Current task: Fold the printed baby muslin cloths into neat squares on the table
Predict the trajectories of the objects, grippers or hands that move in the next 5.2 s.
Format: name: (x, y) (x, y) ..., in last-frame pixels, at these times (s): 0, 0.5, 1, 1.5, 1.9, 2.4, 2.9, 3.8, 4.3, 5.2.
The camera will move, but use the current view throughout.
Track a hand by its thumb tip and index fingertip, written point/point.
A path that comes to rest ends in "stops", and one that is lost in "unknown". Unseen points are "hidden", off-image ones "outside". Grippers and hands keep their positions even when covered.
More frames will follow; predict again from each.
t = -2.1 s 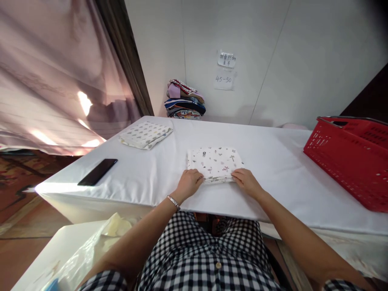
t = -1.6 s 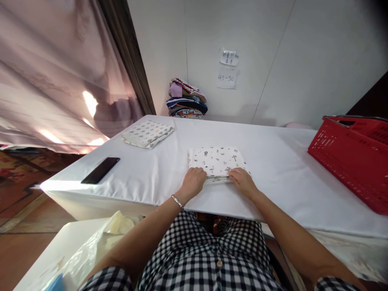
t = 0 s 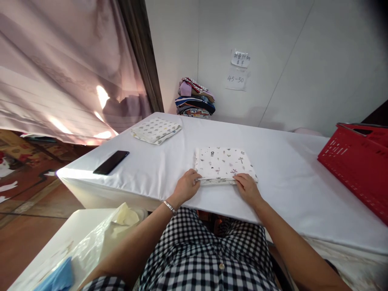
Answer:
left hand: (197, 180)/(202, 178) (195, 180)/(196, 178) (195, 180)/(195, 182) (196, 176)/(194, 180) (196, 180)/(193, 184) (195, 181)/(197, 181) (199, 173)/(198, 181) (196, 177)/(199, 167) (198, 179)/(203, 175) (196, 176)/(202, 175)
right hand: (237, 181)/(232, 178) (237, 182)/(232, 178) (237, 181)/(233, 178) (237, 181)/(233, 178) (237, 182)/(233, 178) (237, 182)/(233, 178) (237, 181)/(232, 178) (237, 181)/(232, 178) (241, 175)/(237, 177) (217, 158)/(216, 151)

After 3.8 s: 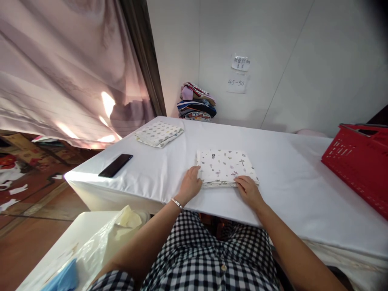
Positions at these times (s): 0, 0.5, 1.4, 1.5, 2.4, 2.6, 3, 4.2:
left hand: (198, 180)/(200, 169) (199, 182)/(204, 178) (197, 178)/(203, 178) (196, 180)/(202, 178) (204, 152)/(197, 152) (202, 152)/(199, 152) (198, 151)/(198, 155) (198, 159)/(196, 164)
right hand: (238, 183)/(233, 180) (242, 177)/(239, 179) (218, 160)/(217, 153) (209, 162)/(209, 154) unknown

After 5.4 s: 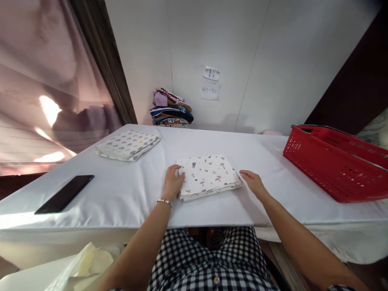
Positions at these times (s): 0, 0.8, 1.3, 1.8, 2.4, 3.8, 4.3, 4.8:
left hand: (182, 174)/(182, 167) (199, 193)/(199, 189) (198, 191)/(198, 189) (199, 191)/(199, 189) (198, 191)/(198, 191) (199, 192)/(198, 192) (198, 192)/(196, 192) (194, 197)/(194, 193)
right hand: (241, 174)/(238, 172) (238, 174)/(241, 180) (243, 178)/(240, 178) (242, 181)/(238, 180) (244, 182)/(241, 183) (237, 181)/(234, 182) (241, 184)/(238, 185) (240, 187)/(236, 184)

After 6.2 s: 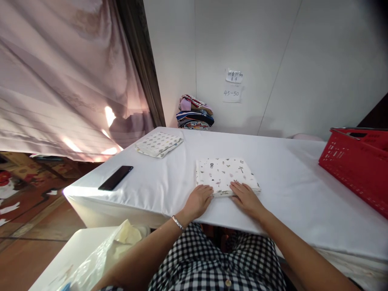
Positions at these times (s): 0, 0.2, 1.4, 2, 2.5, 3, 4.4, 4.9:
left hand: (212, 197)/(215, 194) (204, 180)/(205, 179) (207, 167)/(204, 158) (207, 171)/(206, 166) (193, 179)/(189, 174) (191, 186)/(194, 180) (199, 183)/(200, 184) (199, 185)/(203, 185)
right hand: (232, 198)/(228, 187) (242, 187)/(237, 186) (231, 169)/(233, 157) (230, 169)/(233, 162) (231, 172)/(232, 167) (221, 189)/(217, 188) (216, 187)/(212, 188) (216, 186)/(213, 186)

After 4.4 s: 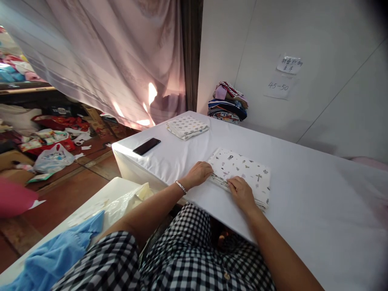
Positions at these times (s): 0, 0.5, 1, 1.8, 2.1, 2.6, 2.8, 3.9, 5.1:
left hand: (213, 174)/(214, 175) (213, 175)/(216, 177) (214, 174)/(216, 176) (210, 174)/(210, 178) (209, 174)/(210, 178) (211, 178)/(214, 176) (213, 177)/(214, 177) (222, 184)/(222, 173) (224, 174)/(224, 166)
right hand: (230, 183)/(226, 183) (231, 183)/(227, 182) (231, 182)/(228, 183) (229, 184)/(227, 185) (226, 186)/(226, 184) (229, 184)/(227, 185) (229, 184)/(227, 186) (227, 185)/(224, 183) (265, 206)/(262, 204)

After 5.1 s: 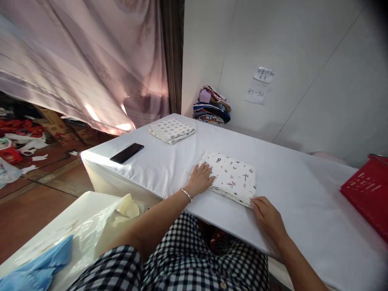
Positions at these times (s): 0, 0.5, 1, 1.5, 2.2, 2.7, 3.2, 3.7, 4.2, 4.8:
left hand: (214, 177)/(213, 169) (214, 178)/(213, 170) (215, 166)/(211, 160) (214, 168)/(211, 161) (207, 164)/(206, 159) (204, 171)/(205, 167) (217, 173)/(216, 165) (216, 172)/(215, 166) (215, 173)/(215, 166) (209, 169)/(203, 160)
right hand: (254, 204)/(250, 202) (242, 179)/(242, 173) (241, 182)/(242, 177) (236, 169)/(240, 164) (245, 187)/(249, 181) (260, 190)/(258, 182) (236, 188)/(237, 180) (247, 176)/(253, 168) (249, 172)/(259, 168) (246, 166)/(248, 165)

